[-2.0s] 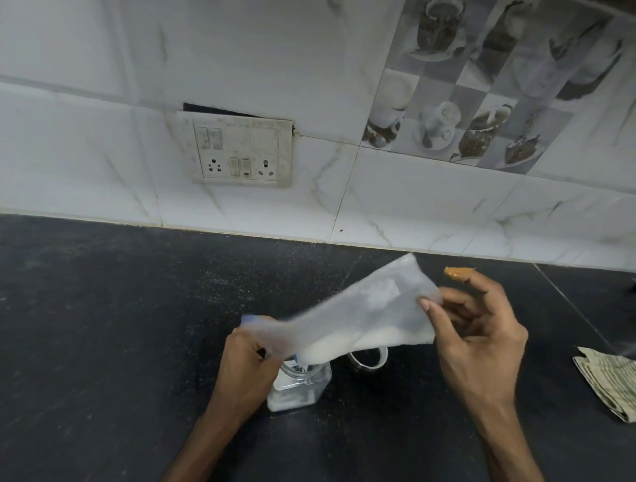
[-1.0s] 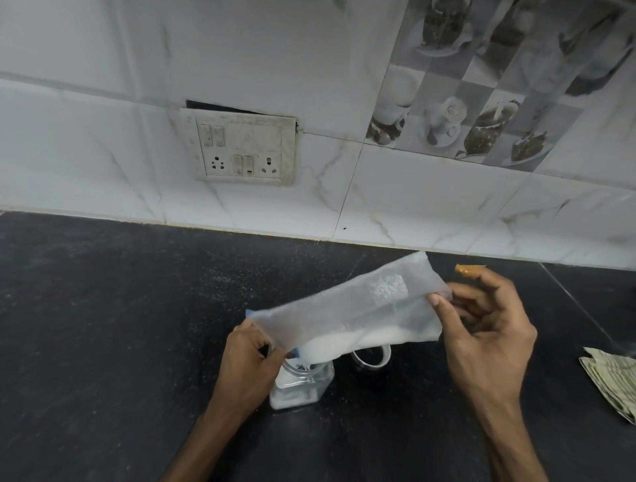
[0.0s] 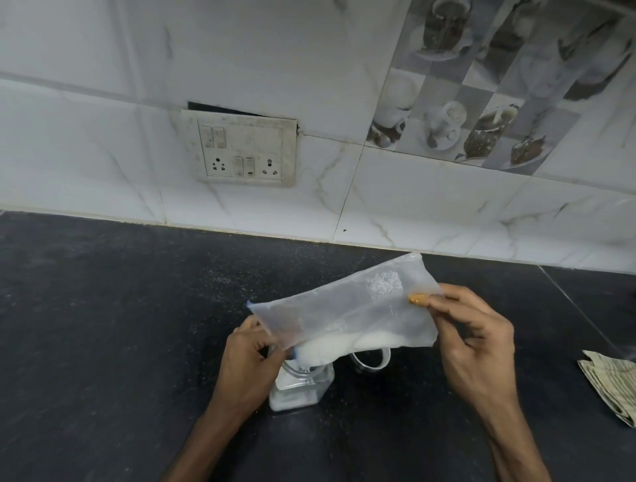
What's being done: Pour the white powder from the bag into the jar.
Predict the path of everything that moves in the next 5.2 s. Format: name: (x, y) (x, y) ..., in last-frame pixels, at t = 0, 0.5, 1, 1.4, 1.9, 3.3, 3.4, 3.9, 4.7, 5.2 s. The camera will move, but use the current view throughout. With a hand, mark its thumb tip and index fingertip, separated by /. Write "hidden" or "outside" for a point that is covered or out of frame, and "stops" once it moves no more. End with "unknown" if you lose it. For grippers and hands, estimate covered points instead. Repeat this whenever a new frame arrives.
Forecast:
right hand: (428, 309)/(414, 300) (423, 311)/(435, 307) (423, 307)/(429, 293) (423, 308)/(427, 296) (420, 310)/(422, 299) (411, 326)/(435, 309) (421, 321)/(450, 307) (420, 318)/(441, 292) (403, 336)/(411, 319) (407, 336)/(423, 314)

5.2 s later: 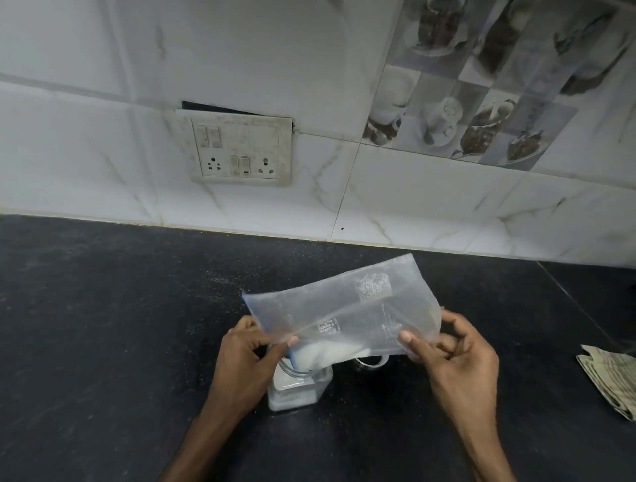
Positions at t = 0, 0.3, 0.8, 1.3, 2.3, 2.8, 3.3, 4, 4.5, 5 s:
left hand: (300, 339)/(301, 333) (298, 339)/(294, 337) (288, 343)/(286, 348) (298, 338)/(296, 334) (295, 342)/(294, 338) (293, 341)/(296, 338) (295, 338)/(294, 337) (295, 339)/(292, 335) (297, 341)/(292, 345) (296, 341)/(300, 333)
right hand: (405, 334)/(421, 311) (406, 333)/(414, 316) (404, 331)/(426, 301) (410, 326)/(436, 298) (417, 326)/(440, 304) (413, 326)/(435, 302) (415, 321)/(437, 299) (414, 326)/(438, 301) stops

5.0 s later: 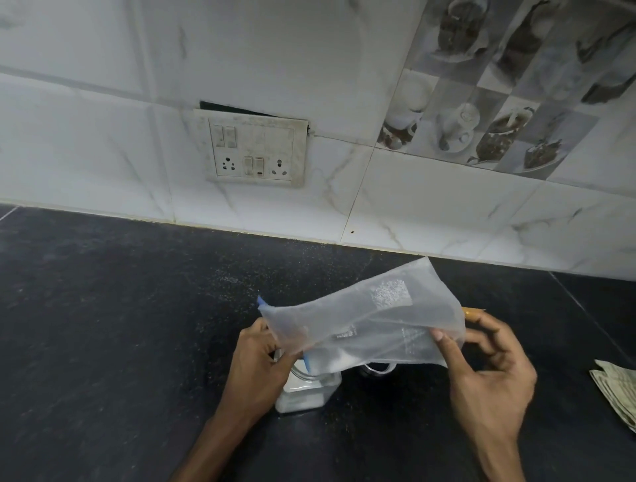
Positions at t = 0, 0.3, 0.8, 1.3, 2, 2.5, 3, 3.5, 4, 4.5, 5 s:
translucent zip bag with blue seal: (370, 320) (362, 317) (366, 322) (362, 318) (361, 320) (363, 319) (363, 317) (360, 309) (357, 292) (361, 305) (373, 308)
left hand: (306, 343)/(311, 336) (305, 341)/(306, 336) (303, 344)/(305, 338) (307, 343)/(303, 340) (300, 344)/(302, 341) (310, 344)/(300, 348) (306, 343)/(295, 342) (314, 344)/(305, 352) (316, 339)/(318, 329) (310, 331)/(310, 336) (315, 331)/(320, 328)
right hand: (428, 334)/(452, 313) (427, 334)/(449, 315) (426, 334)/(450, 316) (425, 337)/(447, 317) (422, 335)/(444, 315) (424, 333)/(442, 317) (430, 328)/(458, 302) (351, 357)/(366, 336) (355, 329)/(369, 315) (366, 339)/(383, 333) (396, 339)/(406, 323)

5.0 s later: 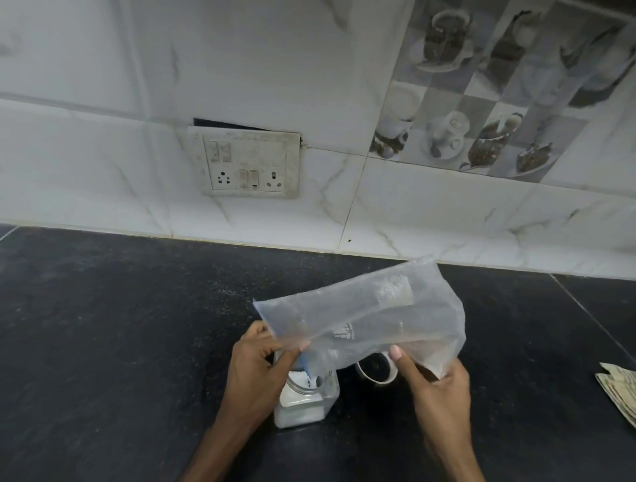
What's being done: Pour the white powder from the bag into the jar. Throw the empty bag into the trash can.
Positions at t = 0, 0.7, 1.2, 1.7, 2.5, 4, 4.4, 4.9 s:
translucent zip bag with blue seal: (368, 318) (396, 316) (353, 334) (361, 329) (351, 345) (334, 416) outside outside
left hand: (310, 344)/(314, 341) (369, 276)/(375, 238) (302, 303)/(289, 263) (330, 339)/(325, 284) (326, 287)/(295, 241) (316, 434)/(321, 388) outside outside
right hand: (392, 349)/(402, 332) (442, 306)/(448, 298) (408, 332)/(437, 295) (408, 367)/(423, 315) (367, 325)/(361, 330) (360, 435)/(359, 371) outside outside

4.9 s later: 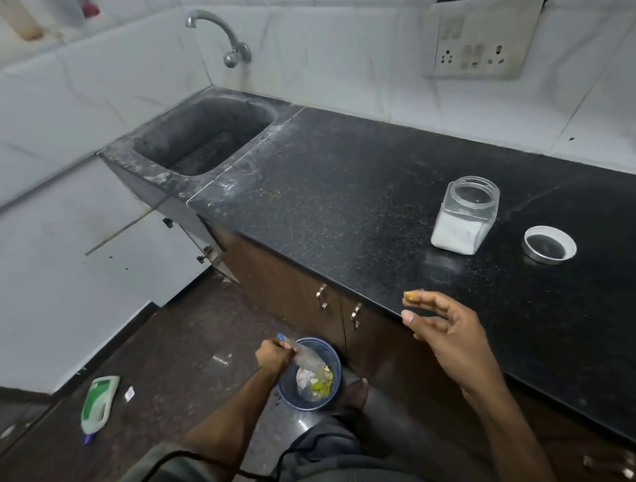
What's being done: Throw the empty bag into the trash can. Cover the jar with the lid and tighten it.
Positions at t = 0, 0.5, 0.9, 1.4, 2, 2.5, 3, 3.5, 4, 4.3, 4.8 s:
translucent zip bag with blue seal: (306, 357) (310, 349) (343, 354) hidden hidden hidden hidden hidden hidden hidden hidden
clear square jar: (465, 217) (465, 217) (465, 217) (465, 217) (465, 217) (465, 217) (465, 217) (465, 206) (476, 193) (475, 199) (476, 202)
round metal-rimmed jar lid: (549, 245) (549, 245) (549, 245) (549, 245) (549, 245) (549, 245) (549, 245) (539, 242) (533, 155) (490, 177) (487, 182)
left hand: (293, 347)/(291, 349) (301, 340)/(296, 347) (282, 273)/(282, 269) (307, 206)/(306, 200) (339, 199)/(340, 194) (431, 131)/(432, 125) (495, 205)/(497, 156) (486, 211)/(499, 157) (503, 205)/(485, 126) (496, 206)/(475, 136) (494, 209)/(476, 148)
right hand: (402, 314)/(404, 297) (413, 315)/(416, 300) (422, 298)/(424, 284) (432, 283)/(434, 268) (448, 275)/(450, 263) (478, 172)/(485, 160) (536, 200)/(550, 194) (505, 233)/(548, 214) (508, 148)/(541, 159) (461, 180)/(487, 160) (456, 189)/(481, 175)

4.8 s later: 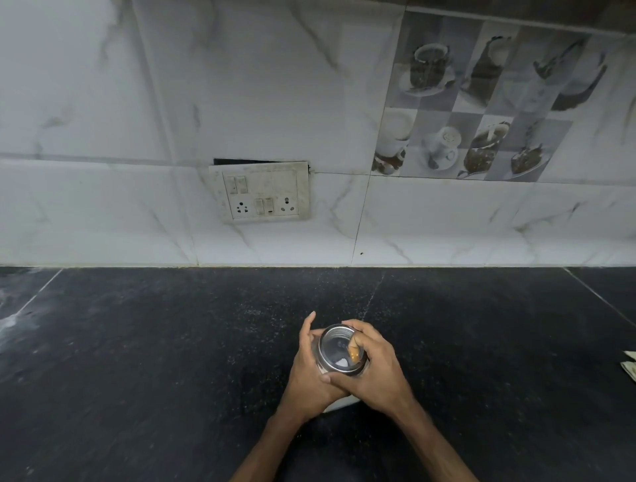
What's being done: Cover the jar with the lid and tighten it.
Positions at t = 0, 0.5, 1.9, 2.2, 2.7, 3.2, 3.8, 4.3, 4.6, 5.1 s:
left hand: (364, 382)/(315, 312) (362, 384)/(318, 312) (354, 392)/(323, 317) (353, 393)/(323, 318) (353, 392)/(323, 320) (353, 391)/(324, 321) stops
right hand: (321, 378)/(337, 351) (324, 377)/(343, 352) (337, 371)/(318, 334) (328, 370)/(323, 323) (325, 362)/(325, 309) (325, 371)/(327, 317) (333, 378)/(327, 316) (323, 373)/(332, 316) (329, 366)/(326, 322) (324, 380)/(335, 318)

